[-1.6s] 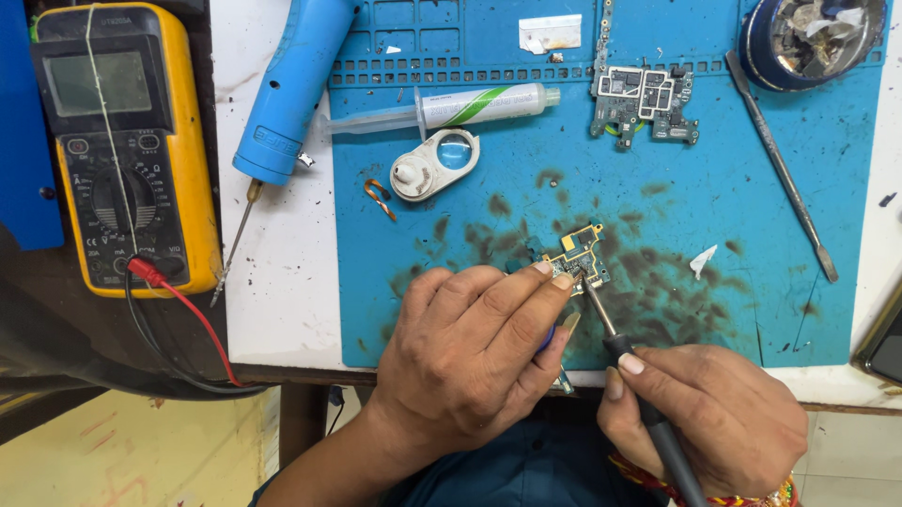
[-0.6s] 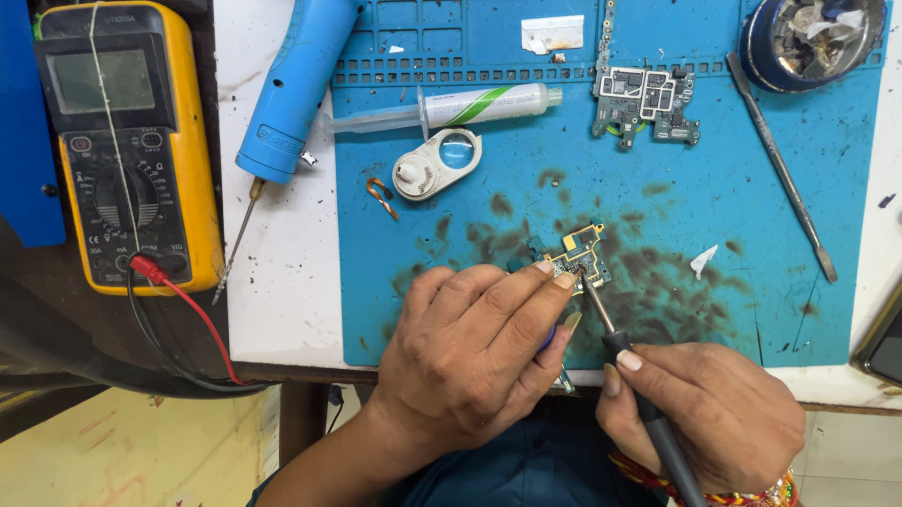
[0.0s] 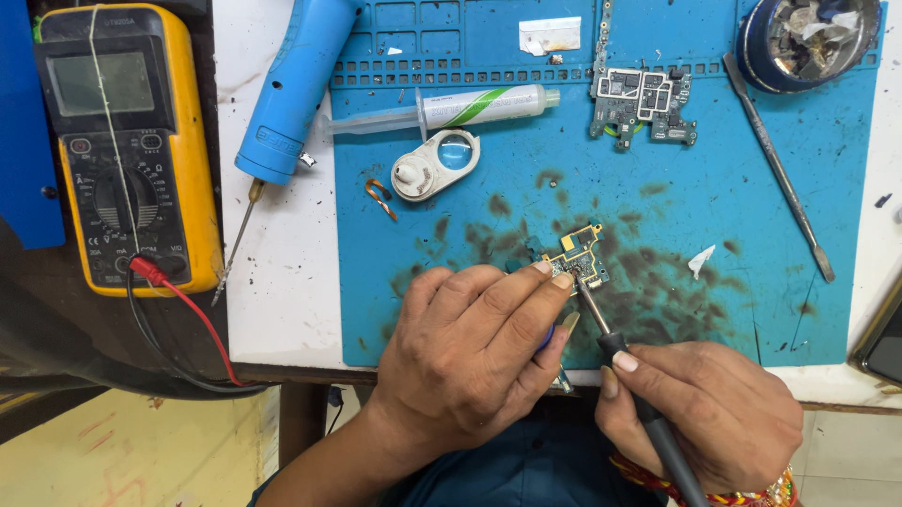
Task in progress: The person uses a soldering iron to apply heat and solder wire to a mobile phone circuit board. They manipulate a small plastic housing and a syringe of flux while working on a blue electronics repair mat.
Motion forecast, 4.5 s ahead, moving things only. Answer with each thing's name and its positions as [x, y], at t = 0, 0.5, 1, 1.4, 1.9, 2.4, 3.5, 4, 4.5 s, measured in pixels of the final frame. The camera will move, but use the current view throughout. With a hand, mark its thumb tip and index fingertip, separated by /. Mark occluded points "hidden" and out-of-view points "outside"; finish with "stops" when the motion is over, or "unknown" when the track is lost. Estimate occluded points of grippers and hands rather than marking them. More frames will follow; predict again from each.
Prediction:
black-handled soldering iron: [643, 400] [639, 396] [646, 400] [657, 408] [655, 402] [646, 389] [638, 384] stops
purple spool of desoldering wick: [546, 336] [545, 335] [546, 335] [538, 338] [489, 278] hidden hidden hidden hidden
right hand: [611, 358]/[626, 346] [610, 360]/[623, 346] [614, 361]/[629, 351] [626, 368]/[650, 362] [617, 363]/[651, 351] [610, 359]/[638, 347] [608, 357]/[638, 350] [606, 354]/[636, 347] [603, 359]/[631, 343]

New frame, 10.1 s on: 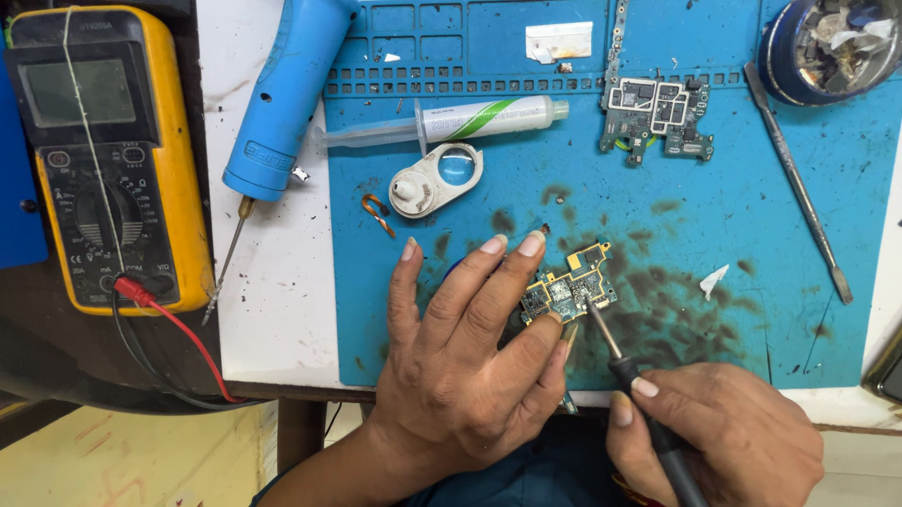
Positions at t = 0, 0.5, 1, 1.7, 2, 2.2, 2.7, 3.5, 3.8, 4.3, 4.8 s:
black-handled soldering iron: [648, 414] [646, 415] [650, 412] [651, 412] [654, 415] [655, 415] [700, 417] [711, 462] [778, 457] [718, 435] [688, 424]
left hand: [563, 351]/[544, 324] [561, 350]/[545, 324] [562, 352]/[545, 323] [562, 350]/[547, 322] [563, 350]/[546, 322] [564, 350]/[548, 320] [565, 347]/[546, 323] [593, 419]/[577, 382] [589, 420]/[578, 388] [543, 361]/[531, 324] [525, 323]/[500, 256]
right hand: [616, 381]/[648, 378] [615, 380]/[648, 378] [616, 378]/[650, 375] [615, 375]/[648, 372] [617, 377]/[650, 373] [619, 380]/[652, 376] [668, 371]/[708, 367] [667, 393]/[678, 362] [723, 372]/[745, 353] [678, 380]/[713, 363] [648, 374]/[688, 367]

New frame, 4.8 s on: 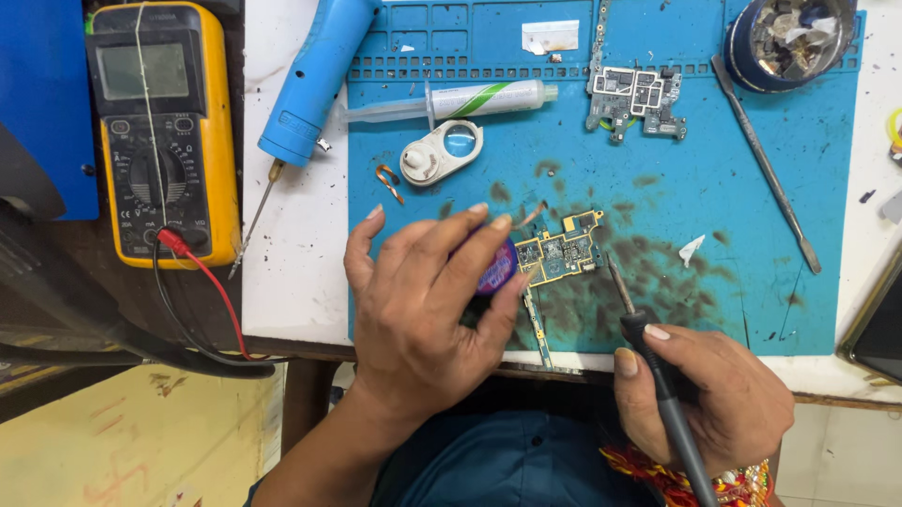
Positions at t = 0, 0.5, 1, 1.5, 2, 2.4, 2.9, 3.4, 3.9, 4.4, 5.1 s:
black-handled soldering iron: [664, 384] [640, 388] [618, 380] [614, 382] [607, 382] [607, 381] [607, 378] [602, 379] [600, 378] [603, 375] [596, 378]
purple spool of desoldering wick: [493, 266] [503, 299] [498, 301] [499, 299] [496, 275] [487, 263] stops
left hand: [516, 281]/[495, 217] [534, 315]/[528, 264] [528, 317]/[521, 265] [526, 313]/[518, 261] [518, 298]/[512, 248] [513, 290]/[516, 244] [533, 309]/[524, 288] stops
right hand: [629, 342]/[663, 332] [605, 343]/[637, 333] [583, 334]/[610, 324] [581, 332]/[605, 327] [574, 335]/[598, 327] [574, 334]/[597, 325] [575, 332]/[598, 323] [572, 335]/[592, 324] [568, 332]/[588, 321] [572, 327]/[592, 317] [569, 332]/[585, 320]

